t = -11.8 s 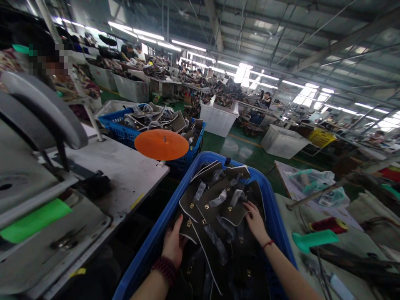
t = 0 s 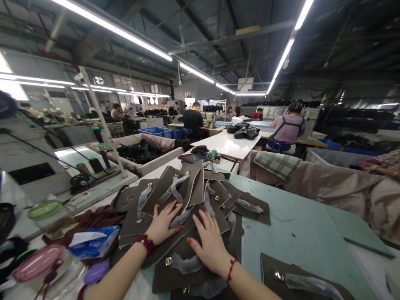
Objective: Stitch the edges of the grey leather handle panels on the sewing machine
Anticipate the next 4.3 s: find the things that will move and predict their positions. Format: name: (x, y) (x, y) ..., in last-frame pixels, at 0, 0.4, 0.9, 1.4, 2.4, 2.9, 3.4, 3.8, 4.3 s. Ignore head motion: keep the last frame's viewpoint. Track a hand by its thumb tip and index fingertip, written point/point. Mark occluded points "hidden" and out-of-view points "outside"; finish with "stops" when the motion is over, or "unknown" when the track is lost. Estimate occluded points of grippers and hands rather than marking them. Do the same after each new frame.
bunch of grey leather handle panels: (172, 212) (178, 210) (181, 216) (185, 221) stops
grey leather panel with wrapped handle: (169, 192) (169, 192) (169, 192) (175, 190) outside outside outside outside outside
left hand: (179, 225)/(182, 205) (184, 221)/(187, 203) (192, 214)/(189, 198) (188, 186)/(185, 182) unknown
right hand: (194, 239)/(195, 216) (197, 259)/(194, 237) (215, 255)/(210, 224) outside outside unknown

